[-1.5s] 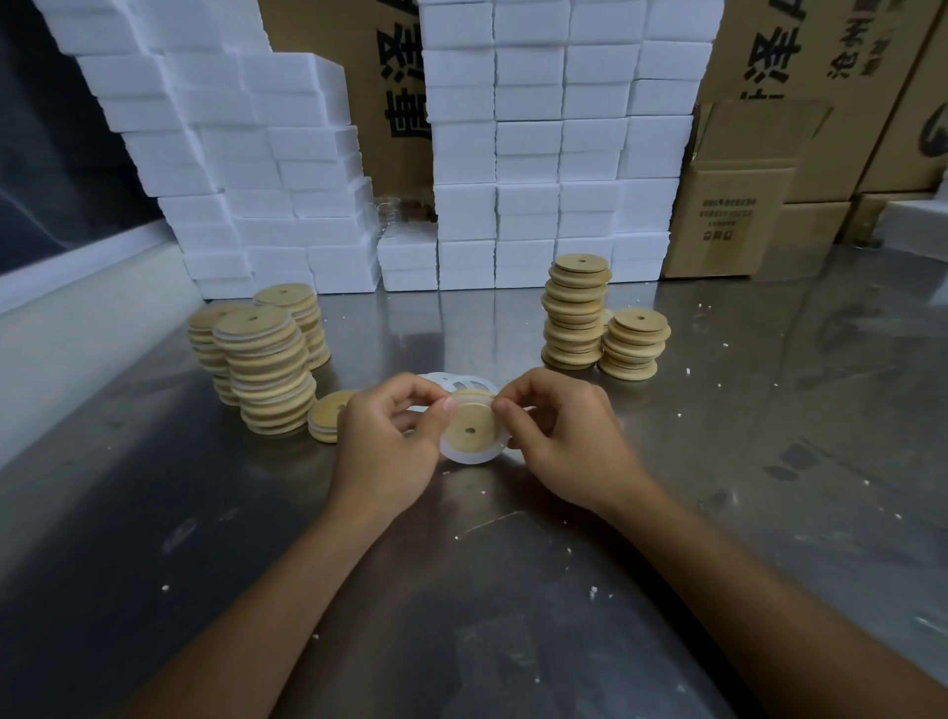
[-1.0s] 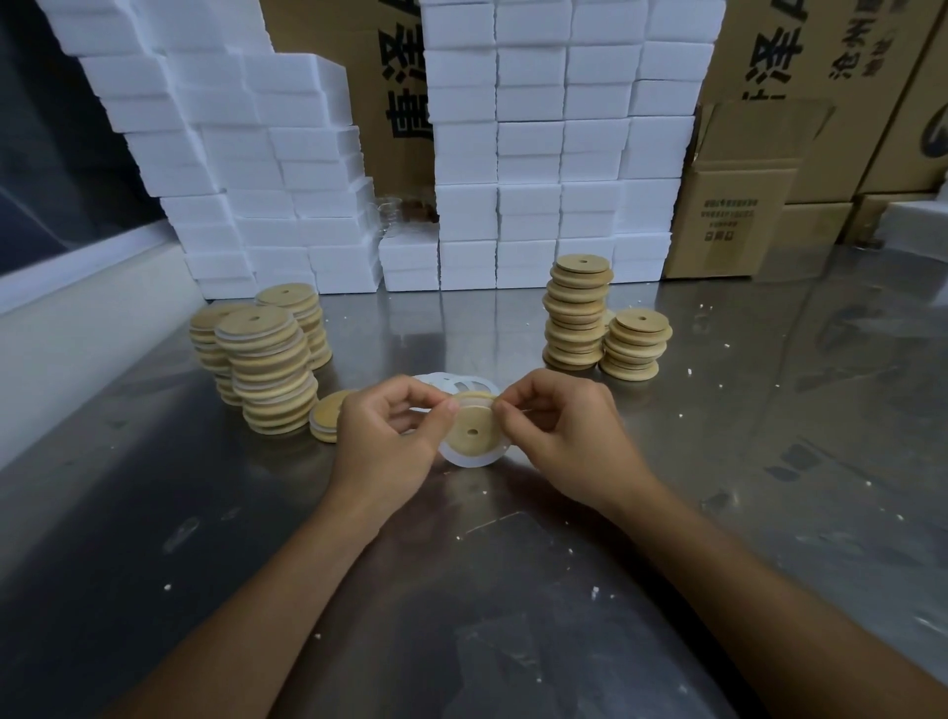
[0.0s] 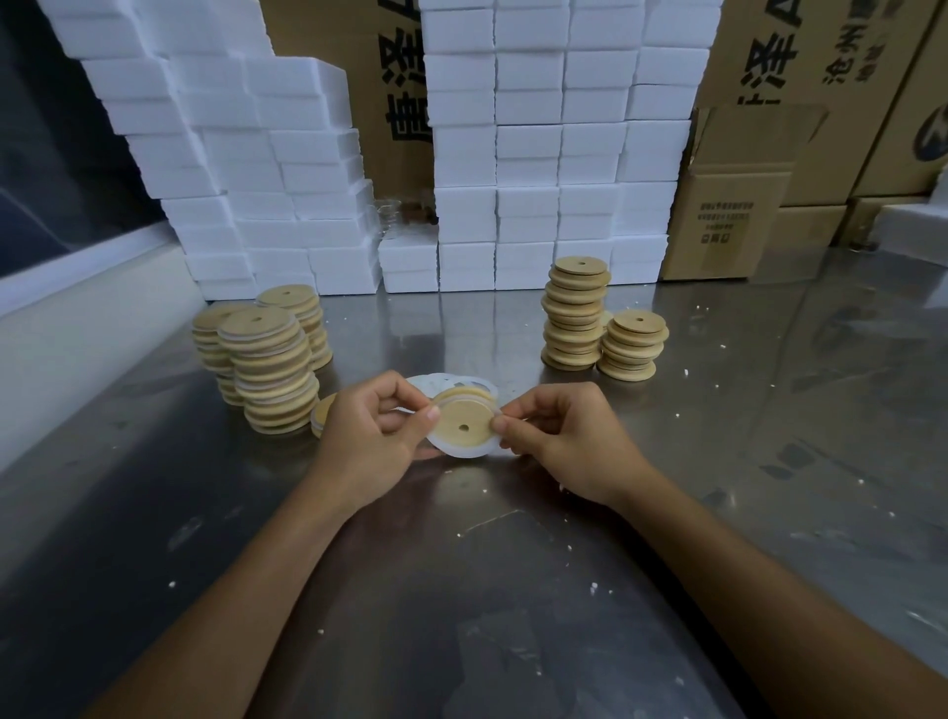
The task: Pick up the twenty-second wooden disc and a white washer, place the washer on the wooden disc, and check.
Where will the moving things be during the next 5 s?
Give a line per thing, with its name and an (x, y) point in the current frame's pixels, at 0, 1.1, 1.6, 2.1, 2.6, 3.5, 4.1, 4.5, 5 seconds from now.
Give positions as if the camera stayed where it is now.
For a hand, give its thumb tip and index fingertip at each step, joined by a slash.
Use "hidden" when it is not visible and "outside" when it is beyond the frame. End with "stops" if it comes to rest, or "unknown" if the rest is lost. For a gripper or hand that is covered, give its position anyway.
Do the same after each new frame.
left hand: (433, 413)/(425, 418) (453, 426)/(457, 417) (447, 431)/(447, 417) (441, 430)/(449, 417) (440, 435)/(446, 421) (473, 431)/(472, 418) (470, 436)/(472, 424) (470, 429)/(460, 420) (473, 432)/(452, 420)
right hand: (495, 422)/(497, 423) (486, 421)/(482, 415) (481, 428)/(486, 419) (496, 421)/(489, 414) (495, 435)/(496, 430) (479, 428)/(477, 420) (483, 426)/(486, 418) (499, 421)/(495, 416) (499, 409)/(494, 402)

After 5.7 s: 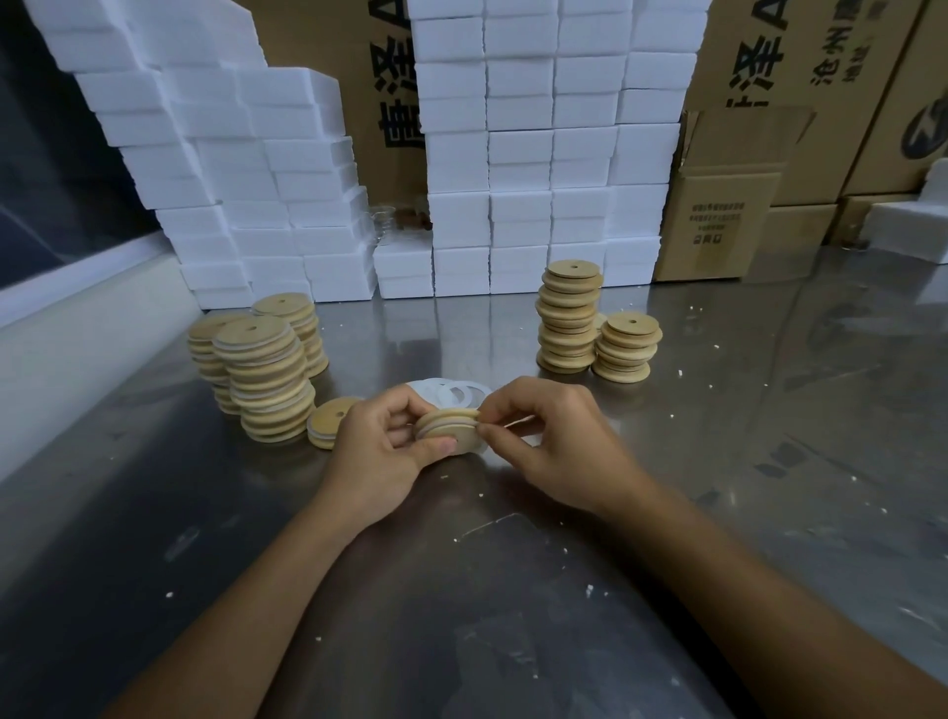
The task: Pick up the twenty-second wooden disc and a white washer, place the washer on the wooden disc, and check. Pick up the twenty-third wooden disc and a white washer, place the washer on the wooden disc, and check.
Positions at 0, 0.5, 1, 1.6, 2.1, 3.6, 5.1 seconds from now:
round wooden disc with center hole: (449, 428) (455, 427) (446, 430) (460, 429) (448, 430) (366, 412) (335, 401)
left hand: (455, 446)/(439, 427) (469, 438)/(461, 415) (476, 435)/(478, 415) (462, 435)/(454, 419) (471, 438)/(468, 421) (390, 415)/(346, 416) (459, 422)/(484, 398)
right hand: (487, 425)/(482, 419) (487, 426)/(483, 416) (488, 423)/(474, 415) (489, 416)/(485, 414) (480, 422)/(476, 421) (514, 400)/(517, 434) (638, 347)/(659, 328)

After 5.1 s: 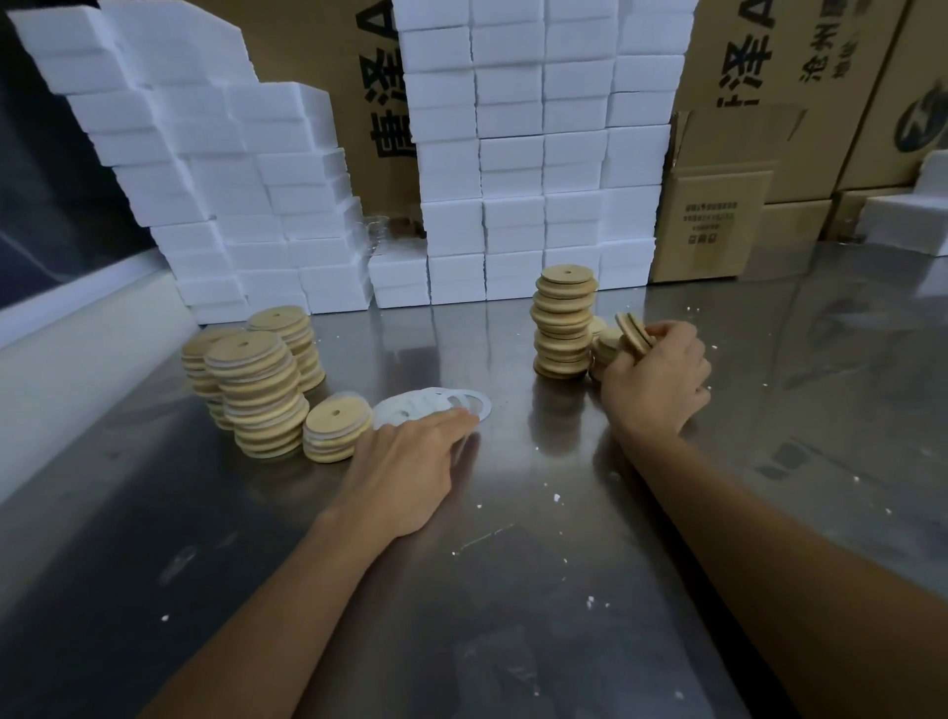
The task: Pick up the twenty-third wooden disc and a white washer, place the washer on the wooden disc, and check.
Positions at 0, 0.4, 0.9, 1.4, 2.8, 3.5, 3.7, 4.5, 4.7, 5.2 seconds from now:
round wooden disc with center hole: (635, 335) (614, 337) (575, 357) (459, 428) (460, 434) (459, 436) (459, 435) (448, 438) stops
white ring washer: (467, 405) (459, 434) (458, 444) (462, 430) (463, 433) (463, 441) (461, 441) (448, 446) stops
left hand: (455, 432)/(480, 407) (489, 454)/(478, 431) (455, 434)/(450, 443) (438, 396)/(445, 407) (432, 415)/(431, 418) (430, 430)/(429, 428) (428, 433)/(424, 434) (438, 420)/(440, 417) (433, 422)/(435, 421) (423, 423)/(421, 424)
right hand: (634, 351)/(655, 332) (603, 334)/(623, 332) (577, 379)/(574, 349) (471, 406)/(469, 422) (477, 409)/(480, 414) (485, 422)/(490, 427) (486, 427)/(491, 430) (473, 424)/(469, 419) (473, 424)/(474, 421) (475, 429)/(480, 430)

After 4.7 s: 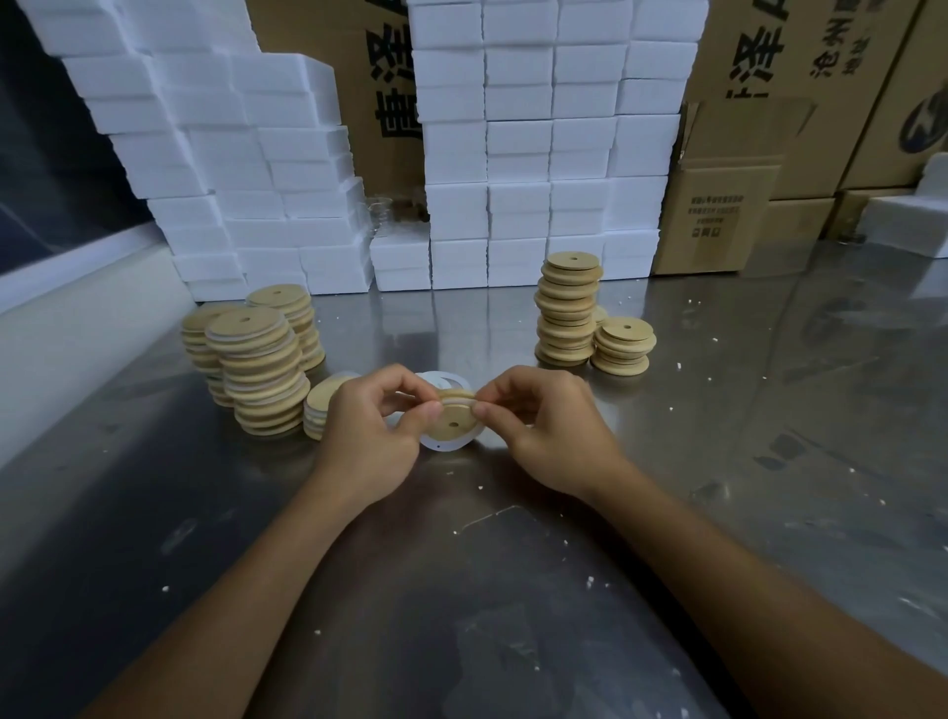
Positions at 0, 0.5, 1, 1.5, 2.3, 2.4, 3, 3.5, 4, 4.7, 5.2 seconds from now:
white ring washer: (450, 426) (448, 424) (462, 424) (457, 423) (463, 421) (469, 419) (467, 417) (470, 421) (471, 416) (464, 418) (459, 416)
left hand: (436, 403)/(439, 401) (426, 404)/(424, 405) (451, 397)/(450, 399) (434, 399)/(438, 401) (430, 406)/(426, 410) (434, 413)/(431, 414) (449, 406)/(444, 407) (447, 407)/(444, 407) (443, 423)/(432, 417) (452, 413)/(446, 402) (445, 413)/(437, 401)
right hand: (476, 406)/(477, 403) (478, 411)/(483, 413) (487, 400)/(479, 396) (486, 401)/(484, 394) (489, 404)/(494, 406) (493, 399)/(494, 399) (490, 392)/(485, 386) (493, 392)/(488, 392) (493, 394)/(493, 389) (492, 393)/(489, 395) (482, 403)/(482, 400)

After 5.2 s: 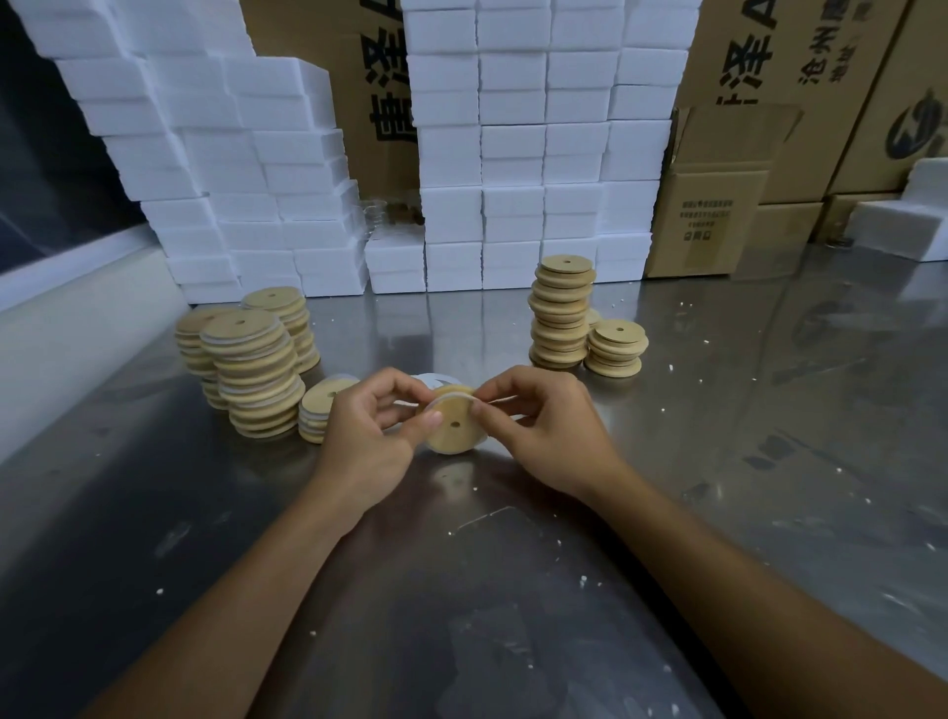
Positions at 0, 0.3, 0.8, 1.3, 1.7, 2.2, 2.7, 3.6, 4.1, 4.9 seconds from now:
round wooden disc with center hole: (453, 420) (457, 417) (458, 425) (451, 416) (452, 423) (459, 420) (458, 419) (464, 421) (458, 404) (441, 392)
white ring washer: (453, 418) (457, 417) (458, 416) (451, 415) (452, 420) (459, 419) (458, 417) (464, 424) (458, 414) (441, 396)
left hand: (440, 415)/(431, 403) (438, 417)/(430, 405) (447, 407)/(451, 395) (434, 411)/(428, 403) (452, 406)/(449, 398) (445, 407)/(440, 408) (440, 402)/(436, 403) (440, 406)/(433, 407) (430, 391)/(423, 394) (430, 408)/(433, 373)
right hand: (477, 405)/(477, 401) (479, 406)/(479, 402) (481, 395)/(477, 393) (482, 407)/(484, 412) (475, 406)/(477, 403) (478, 402)/(481, 404) (480, 400)/(486, 409) (476, 397)/(475, 381) (447, 443)/(471, 366) (459, 395)/(466, 373)

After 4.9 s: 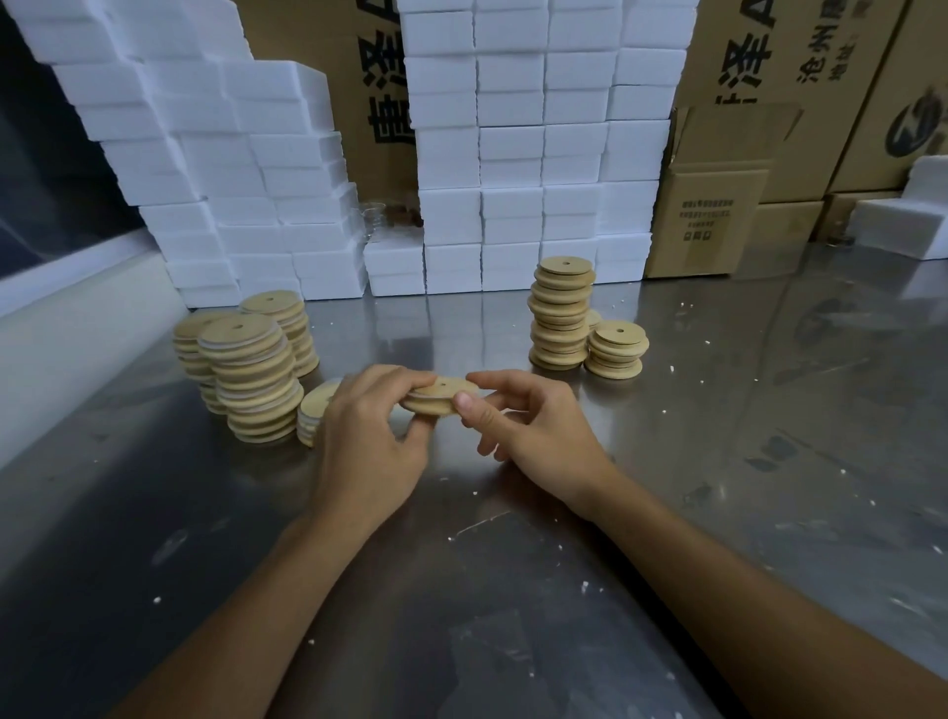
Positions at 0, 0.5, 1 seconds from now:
round wooden disc with center hole: (440, 396) (338, 369) (348, 389)
left hand: (430, 411)/(432, 377) (325, 414)/(318, 363) (358, 407)/(348, 396)
right hand: (459, 398)/(466, 377) (470, 392)/(467, 400) (470, 391)/(467, 411)

